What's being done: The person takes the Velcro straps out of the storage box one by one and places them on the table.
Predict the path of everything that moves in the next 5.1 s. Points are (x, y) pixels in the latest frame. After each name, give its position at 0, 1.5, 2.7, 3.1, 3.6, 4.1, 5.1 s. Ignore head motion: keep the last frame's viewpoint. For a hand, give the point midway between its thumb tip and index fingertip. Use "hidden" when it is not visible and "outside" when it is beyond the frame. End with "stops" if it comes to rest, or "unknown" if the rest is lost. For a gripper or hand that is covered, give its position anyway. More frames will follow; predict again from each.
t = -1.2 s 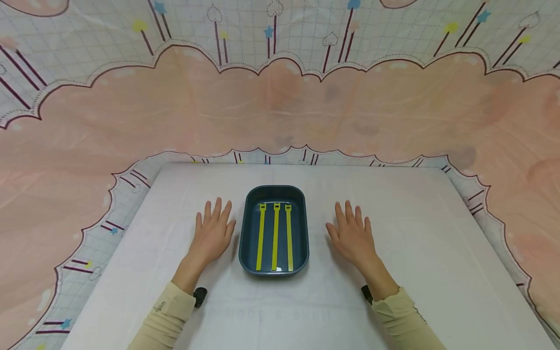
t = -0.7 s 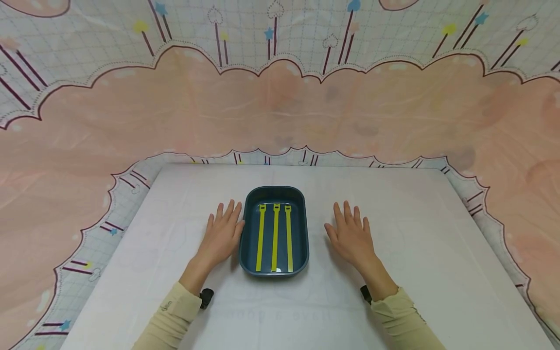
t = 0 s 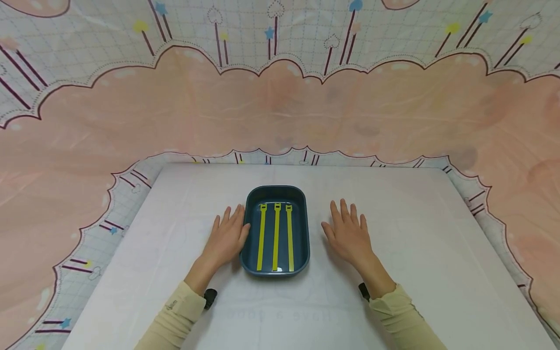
yellow Velcro strap: (262, 236) (262, 236) (252, 235) (252, 233) (254, 234) (256, 227) (312, 201)
right hand: (322, 213) (254, 229) (247, 227) (247, 227) (245, 227) (249, 219) (311, 197)

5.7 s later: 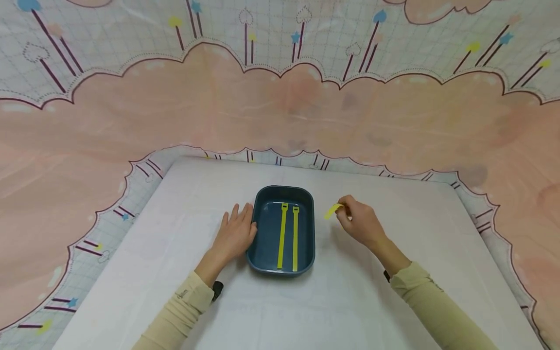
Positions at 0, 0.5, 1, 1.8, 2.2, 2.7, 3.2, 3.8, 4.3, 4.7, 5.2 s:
yellow Velcro strap: (340, 205) (346, 217) (338, 228) (336, 234) (337, 239) (336, 240) (328, 235) stops
right hand: (332, 208) (333, 219) (324, 231) (325, 239) (326, 244) (324, 243) (329, 217) (308, 199) (288, 205) (278, 214) (272, 221)

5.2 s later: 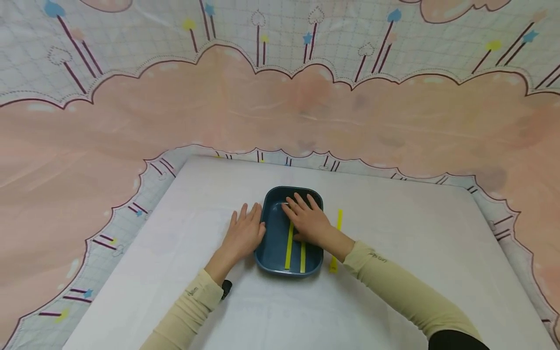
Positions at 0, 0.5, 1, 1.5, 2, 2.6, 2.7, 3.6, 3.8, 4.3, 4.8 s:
yellow Velcro strap: (290, 236) (284, 232) (276, 229) (273, 228) (271, 227) (273, 228) (273, 227) (286, 212) (293, 209) (323, 200) (347, 202)
right hand: (281, 221) (273, 220) (267, 219) (266, 222) (263, 225) (266, 222) (267, 222) (281, 210) (289, 206) (320, 197) (344, 203)

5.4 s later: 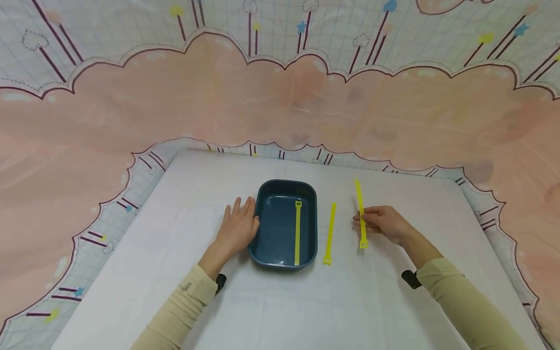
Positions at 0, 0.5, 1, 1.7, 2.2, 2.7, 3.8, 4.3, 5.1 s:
yellow Velcro strap: (361, 214) (353, 224) (348, 228) (346, 231) (351, 232) (360, 227) stops
yellow Velcro strap: (297, 232) (297, 232) (297, 232) (297, 232) (297, 232) (297, 232) (297, 232) (297, 232) (278, 228)
right hand: (354, 214) (349, 223) (345, 230) (346, 233) (348, 232) (341, 197) (283, 215) (282, 223) (265, 217)

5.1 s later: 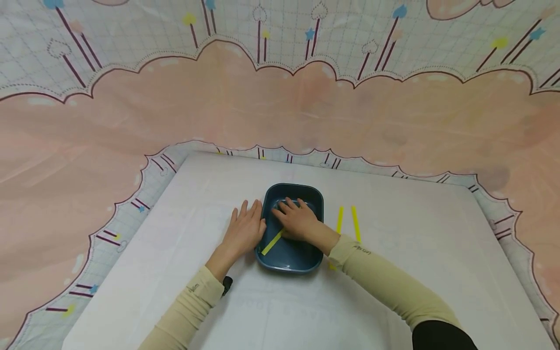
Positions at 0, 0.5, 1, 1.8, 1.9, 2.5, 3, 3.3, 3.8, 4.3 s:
yellow Velcro strap: (283, 231) (279, 227) (280, 227) (280, 226) (279, 225) (285, 219) (297, 210) (312, 201) (340, 205) (365, 217)
right hand: (271, 221) (269, 221) (269, 224) (268, 224) (268, 224) (275, 222) (294, 212) (307, 206) (325, 201) (353, 211)

